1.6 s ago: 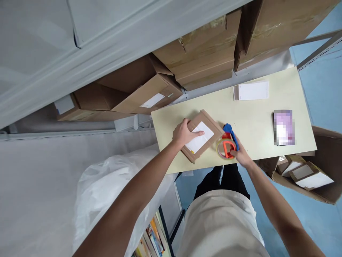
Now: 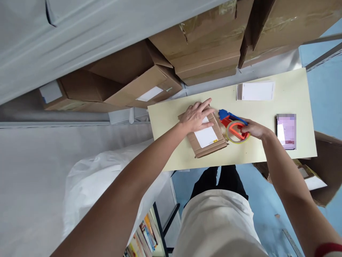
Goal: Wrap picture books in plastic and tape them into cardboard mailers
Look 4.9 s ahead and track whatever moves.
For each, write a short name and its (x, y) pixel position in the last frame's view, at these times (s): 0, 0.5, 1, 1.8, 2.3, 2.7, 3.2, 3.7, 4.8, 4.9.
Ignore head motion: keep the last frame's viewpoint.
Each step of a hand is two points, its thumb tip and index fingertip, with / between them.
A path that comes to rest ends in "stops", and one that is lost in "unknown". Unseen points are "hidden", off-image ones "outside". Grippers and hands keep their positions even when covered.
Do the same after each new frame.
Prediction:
small cardboard mailer: (205, 133) (203, 133) (200, 126) (201, 129) (203, 130) (195, 139) (189, 145) (189, 145) (197, 136) (197, 143)
orange and blue tape dispenser: (234, 126) (239, 160) (233, 128) (243, 137) (239, 152) (246, 126) (171, 111) hidden hidden hidden
left hand: (212, 125)/(215, 112) (212, 123)/(215, 107) (200, 118)/(188, 103) (213, 125)/(200, 117) (213, 128)/(205, 116) (190, 134)/(188, 124) (168, 116)/(167, 107) unknown
right hand: (241, 132)/(229, 120) (245, 171)/(240, 149) (238, 137)/(232, 121) (250, 146)/(238, 129) (245, 154)/(229, 146) (263, 146)/(259, 111) (212, 149)/(201, 133) unknown

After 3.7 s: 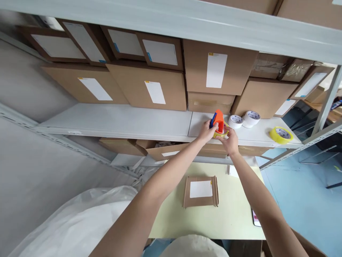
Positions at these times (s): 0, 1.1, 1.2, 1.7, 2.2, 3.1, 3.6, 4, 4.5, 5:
small cardboard mailer: (201, 191) (202, 192) (202, 196) (207, 202) (207, 202) (210, 200) stops
white adhesive label: (239, 171) (239, 171) (239, 171) (239, 171) (239, 171) (237, 173) (238, 169) (237, 172) (230, 172) (237, 173)
left hand: (218, 123)/(217, 123) (192, 214)/(190, 200) (191, 212)/(189, 200) (195, 202)/(193, 188) (205, 213)/(206, 202) (233, 174)/(230, 180) (231, 165)/(229, 168) (238, 171)/(238, 172) (233, 164)/(232, 168) (239, 165)/(238, 168)
right hand: (216, 134)/(223, 126) (209, 210)/(212, 198) (212, 208)/(216, 202) (218, 204)/(225, 194) (217, 216)/(215, 202) (241, 183)/(237, 181) (243, 174)/(242, 167) (239, 173)/(236, 175) (240, 174)/(238, 174) (242, 174)/(242, 163)

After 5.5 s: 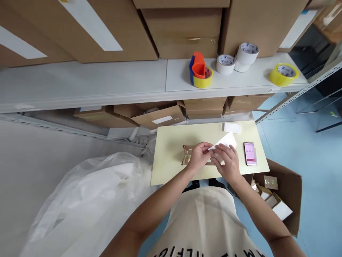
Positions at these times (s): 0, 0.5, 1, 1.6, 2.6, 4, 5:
small cardboard mailer: (188, 155) (188, 155) (188, 155) (188, 155) (188, 155) (188, 155) (199, 156)
white adhesive label: (225, 143) (195, 166) (197, 171) (195, 158) (185, 146) (200, 160) (200, 158)
white label backing sheet: hidden hidden hidden (181, 161) (136, 113) hidden hidden
left hand: (218, 151)/(213, 148) (181, 177)/(187, 174) (195, 169)/(195, 173) (174, 165)/(170, 168) (132, 117)/(131, 112) (190, 159)/(187, 155) (186, 155)/(181, 151)
right hand: (215, 156)/(214, 151) (192, 177)/(188, 174) (195, 173)/(194, 172) (203, 153)/(207, 157) (190, 147)/(194, 151) (209, 159)/(208, 158) (211, 157)/(213, 155)

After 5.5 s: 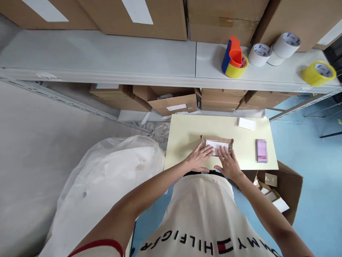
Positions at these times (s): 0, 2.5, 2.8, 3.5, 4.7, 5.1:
small cardboard mailer: (216, 146) (297, 194) (306, 209) (300, 202) hidden hidden
white adhesive label: (216, 148) (293, 193) (301, 207) hidden hidden hidden
right hand: (215, 164)/(218, 149) (319, 217)/(308, 205) (314, 232)/(307, 224) (305, 206)/(298, 200) (151, 248)/(154, 233) outside

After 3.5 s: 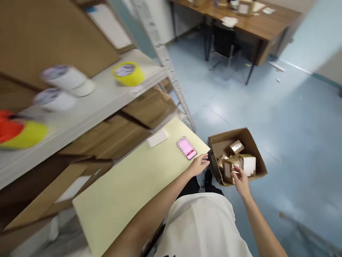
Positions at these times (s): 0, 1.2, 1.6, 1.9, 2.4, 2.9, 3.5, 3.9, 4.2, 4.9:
left hand: (209, 164)/(208, 156) outside outside unknown
right hand: (231, 172)/(231, 167) outside outside outside outside outside outside outside outside (61, 250)/(83, 223)

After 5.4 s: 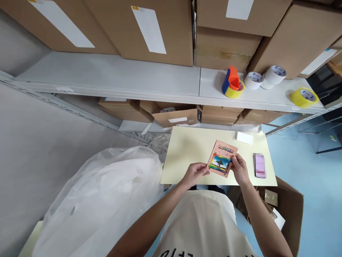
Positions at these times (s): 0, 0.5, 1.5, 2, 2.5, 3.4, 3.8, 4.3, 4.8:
pink picture book: (222, 158) (227, 156) (227, 158) (223, 160) (224, 160) (210, 164) (194, 157) (184, 150) (181, 149)
left hand: (210, 169)/(209, 170) (216, 166)/(214, 169) (213, 168)/(215, 165) (213, 169)/(213, 168) (213, 169)/(214, 167) (201, 170)/(203, 168) (186, 163)/(190, 162) (181, 159)/(181, 155) unknown
right hand: (233, 155)/(230, 157) (239, 147)/(235, 144) (230, 148)/(228, 148) (231, 145)/(228, 144) (235, 144)/(229, 143) (213, 148)/(212, 148) (204, 158)/(207, 151) (189, 156)/(192, 151) (187, 158)/(187, 151)

